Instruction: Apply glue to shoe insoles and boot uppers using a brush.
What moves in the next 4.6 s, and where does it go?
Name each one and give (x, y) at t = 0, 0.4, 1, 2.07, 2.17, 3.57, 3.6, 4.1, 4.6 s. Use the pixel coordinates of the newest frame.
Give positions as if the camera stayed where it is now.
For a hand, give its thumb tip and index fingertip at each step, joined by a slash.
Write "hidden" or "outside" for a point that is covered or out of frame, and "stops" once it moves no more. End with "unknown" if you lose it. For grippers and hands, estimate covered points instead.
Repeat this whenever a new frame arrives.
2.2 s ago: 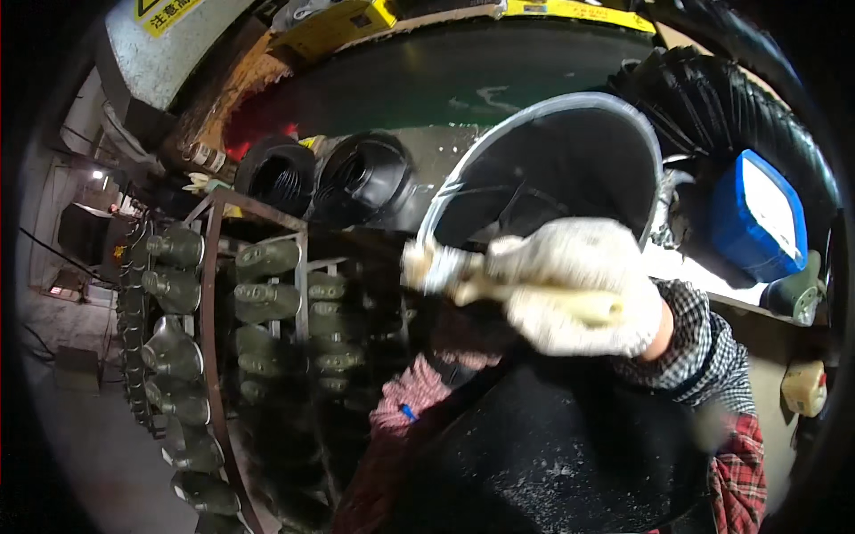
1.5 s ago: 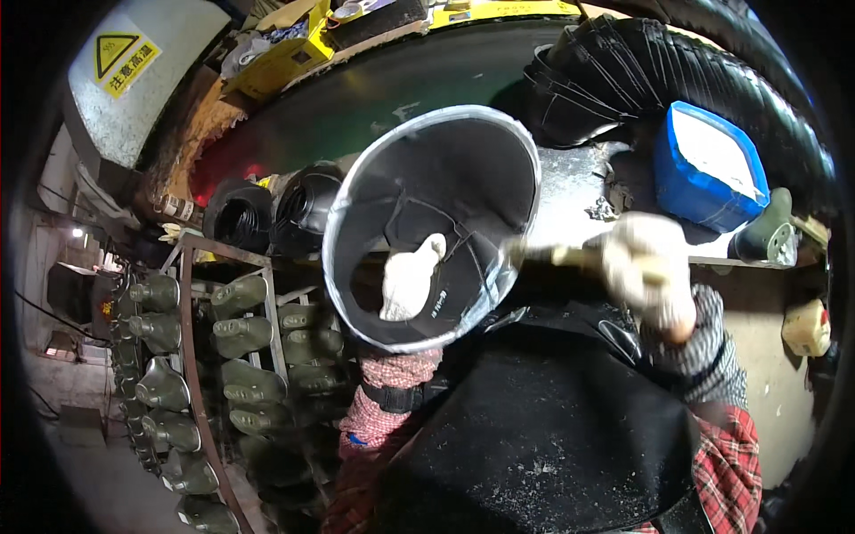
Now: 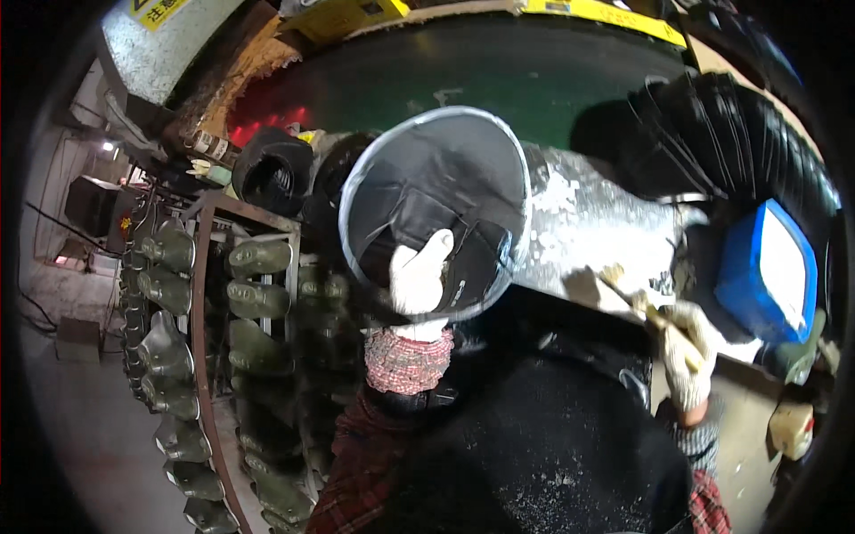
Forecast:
wooden-handled glue brush: (651, 314) (655, 286) (616, 296) (795, 327) (700, 298) (560, 317) (586, 290) (589, 270) (577, 310)
black boot upper: (434, 214) (355, 72) stops
green shoe last with white insole: hidden hidden hidden (488, 288) (484, 289) (500, 294) (503, 293) (496, 288) (410, 66)
left hand: (447, 232)/(454, 201) (449, 115)/(464, 115) (173, 213)/(144, 237) (433, 305)/(500, 335) (444, 308)/(507, 323) (451, 295)/(507, 303) (452, 295)/(509, 302) (447, 296)/(495, 294) (389, 166)/(401, 155)
right hand: (667, 332)/(667, 316) (686, 312)/(683, 297) (652, 325)/(653, 306) (814, 325)/(802, 318) (716, 329)/(710, 303) (584, 318)/(583, 302) (595, 287)/(596, 275) (596, 296)/(589, 272) (585, 340)/(588, 315)

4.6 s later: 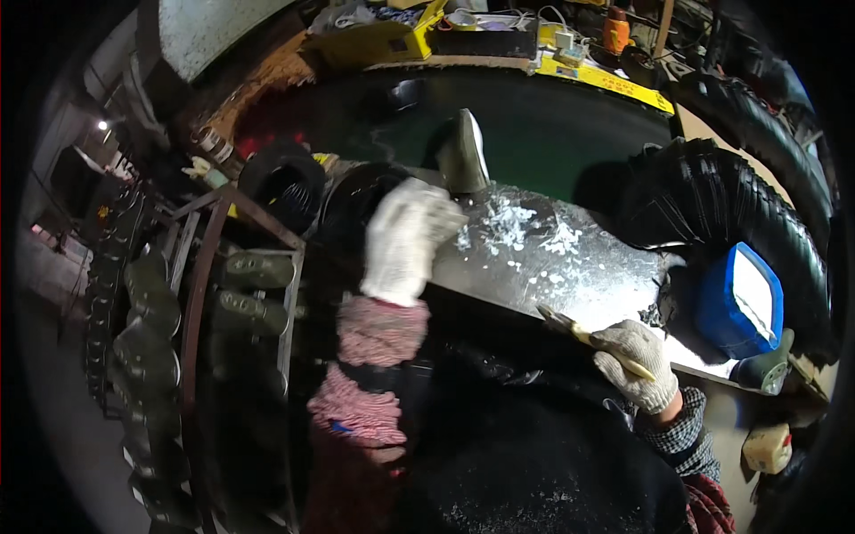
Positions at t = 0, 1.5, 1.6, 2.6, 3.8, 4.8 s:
wooden-handled glue brush: (588, 336) (623, 253) (628, 284) (636, 371) (637, 330) (618, 347)
black boot upper: (361, 200) (486, 298) (474, 295) (536, 264) (471, 146) (425, 109)
left hand: (425, 199)/(432, 191) (503, 327)/(498, 333) (503, 328)/(498, 332) (523, 325)/(531, 291) (502, 188)/(492, 172) (153, 260)/(143, 279)
right hand: (595, 363)/(599, 340) (641, 270)/(633, 253) (644, 289)/(635, 282) (647, 377)/(634, 364) (649, 350)/(653, 332) (644, 358)/(636, 348)

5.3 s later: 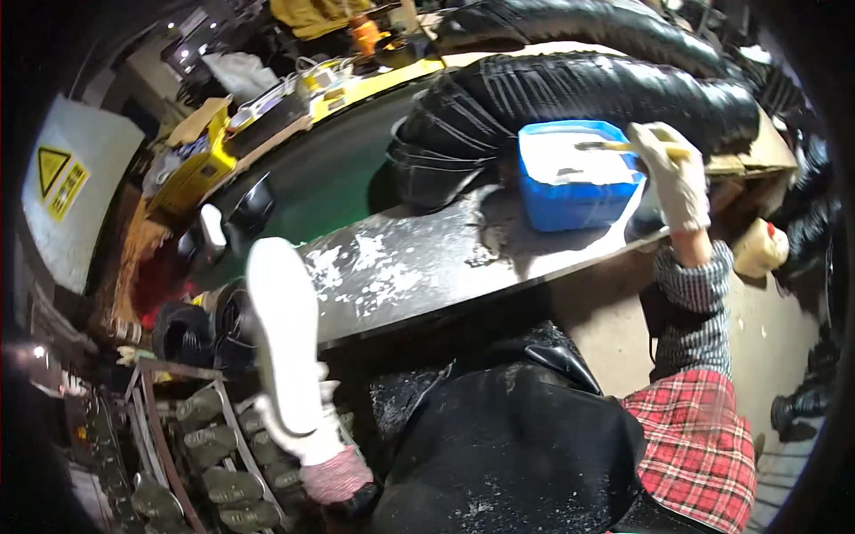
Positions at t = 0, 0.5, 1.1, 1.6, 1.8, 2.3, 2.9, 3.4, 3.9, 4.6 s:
wooden-handled glue brush: (631, 147) (537, 223) (347, 254) (376, 350) (421, 343) (389, 287) (347, 345) (444, 295) (417, 332) (430, 340)
green shoe last with white insole: (285, 336) (362, 344) (386, 341) (368, 334) (365, 341) (376, 346) (330, 304) (229, 228) stops
black boot upper: (235, 320) (235, 320) (235, 320) (235, 320) (235, 320) (235, 320) (235, 320) (243, 311) (251, 308) (252, 306)
left hand: (250, 399)/(293, 357) (337, 378)/(388, 367) (349, 371)/(400, 359) (336, 365)/(365, 346) (336, 364)/(390, 348) (345, 380)/(378, 359) (307, 337)/(332, 321) (237, 308)/(213, 303) (243, 308)/(248, 299) (243, 308)/(246, 299)
right hand: (636, 134)/(630, 139) (557, 207)/(547, 205) (343, 249)/(351, 246) (379, 354)/(383, 344) (428, 347)/(425, 332) (399, 300)/(384, 286) (378, 352)/(349, 352) (468, 302)/(462, 287) (433, 341)/(424, 332) (452, 347)/(442, 331)

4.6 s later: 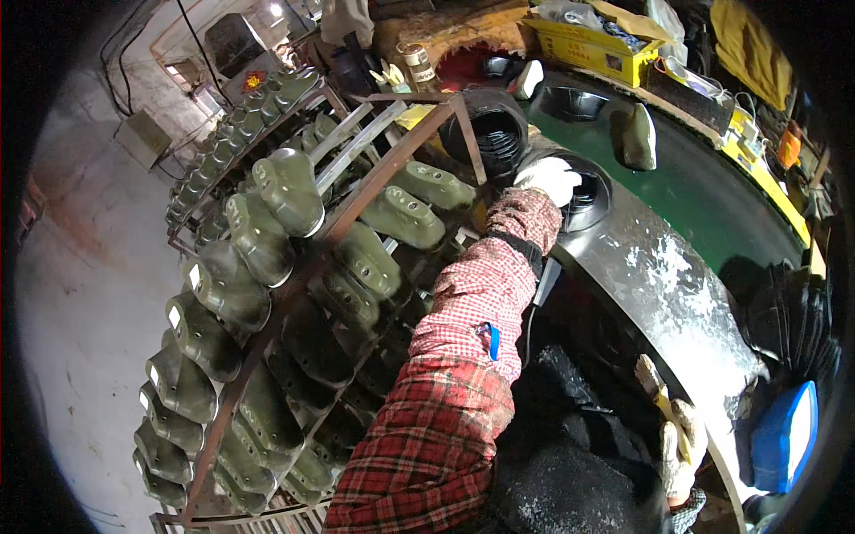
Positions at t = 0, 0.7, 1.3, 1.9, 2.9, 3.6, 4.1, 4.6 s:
wooden-handled glue brush: (664, 405) hidden (781, 397) (703, 320) (716, 431) (727, 400) (707, 390) (694, 400)
black boot upper: (577, 194) (638, 237) (646, 326) (673, 315) (675, 332) (680, 195) (632, 131) (632, 131)
left hand: (570, 184)/(575, 181) (621, 199)/(623, 186) (618, 347)/(614, 349) (640, 349)/(639, 358) (633, 339)/(641, 341) (665, 231)/(652, 233) (472, 272)/(480, 256) (510, 376)/(504, 366)

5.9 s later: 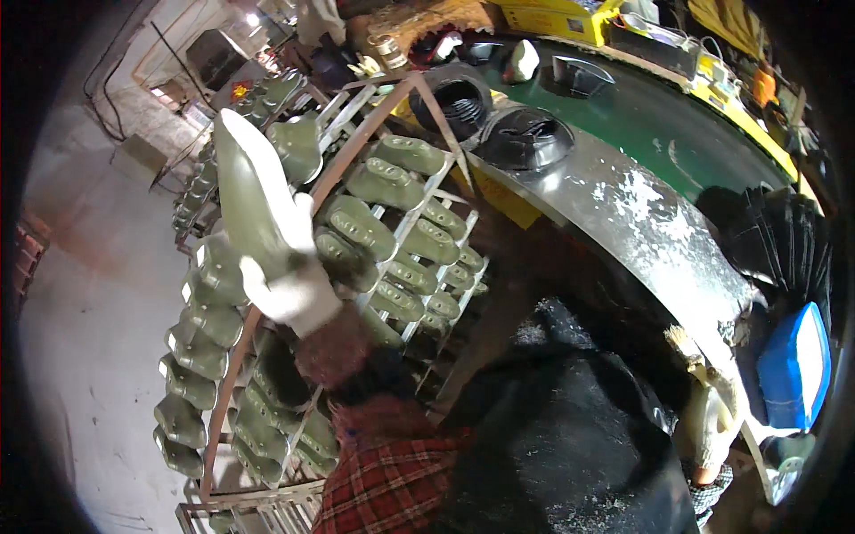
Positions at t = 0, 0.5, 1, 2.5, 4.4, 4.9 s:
wooden-handled glue brush: (701, 374) (757, 434) hidden (636, 343) (678, 319) (696, 355)
green shoe last with white insole: (261, 198) (619, 248) (612, 281) (612, 276) (594, 76) (594, 76)
black boot upper: (525, 139) (525, 139) (525, 139) (525, 139) (540, 126) (535, 106)
left hand: (242, 256)/(254, 197) (576, 252)/(612, 250) (567, 278)/(604, 303) (570, 268)/(606, 281) (519, 119)/(517, 121) (505, 104)/(505, 106)

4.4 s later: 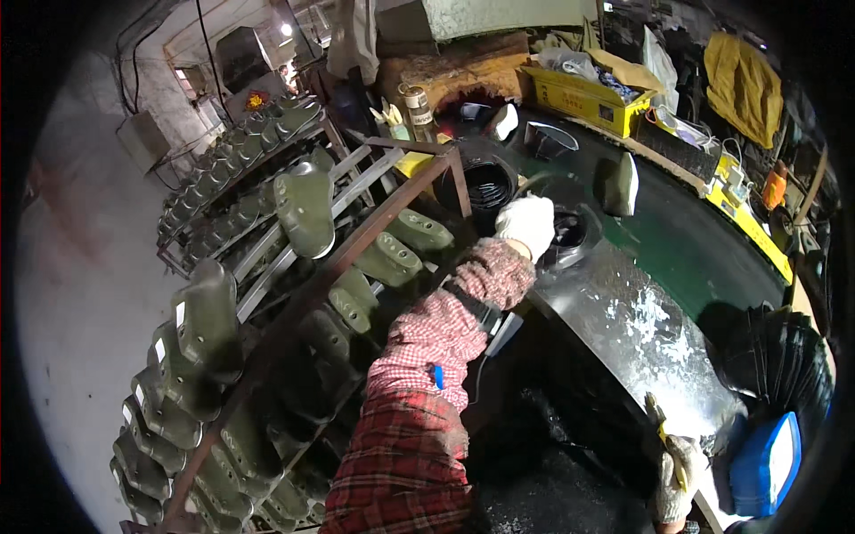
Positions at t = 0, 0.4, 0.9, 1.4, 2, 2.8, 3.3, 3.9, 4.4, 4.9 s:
wooden-handled glue brush: (665, 438) (676, 466) (709, 483) (735, 377) (780, 299) (723, 380) hidden (732, 442) (721, 383) (694, 455)
black boot upper: (561, 230) (560, 209) (608, 240) (584, 383) (478, 351) (514, 353) (613, 353) (601, 393) (603, 392) (641, 337)
black boot upper: hidden hidden hidden (626, 383) (692, 251) (569, 240) stops
left hand: (541, 218)/(538, 219) (535, 203)/(532, 204) (564, 235)/(570, 220) (585, 418)/(612, 382) (467, 371)/(465, 345) (509, 366)/(512, 348) (595, 371)/(603, 358) (598, 407)/(607, 394) (595, 408)/(607, 392) (652, 359)/(659, 339)
right hand: (664, 457)/(671, 445) (673, 488)/(681, 475) (695, 493)/(703, 474) (679, 400)/(707, 375) (728, 306)/(748, 294) (702, 408)/(715, 388) unknown

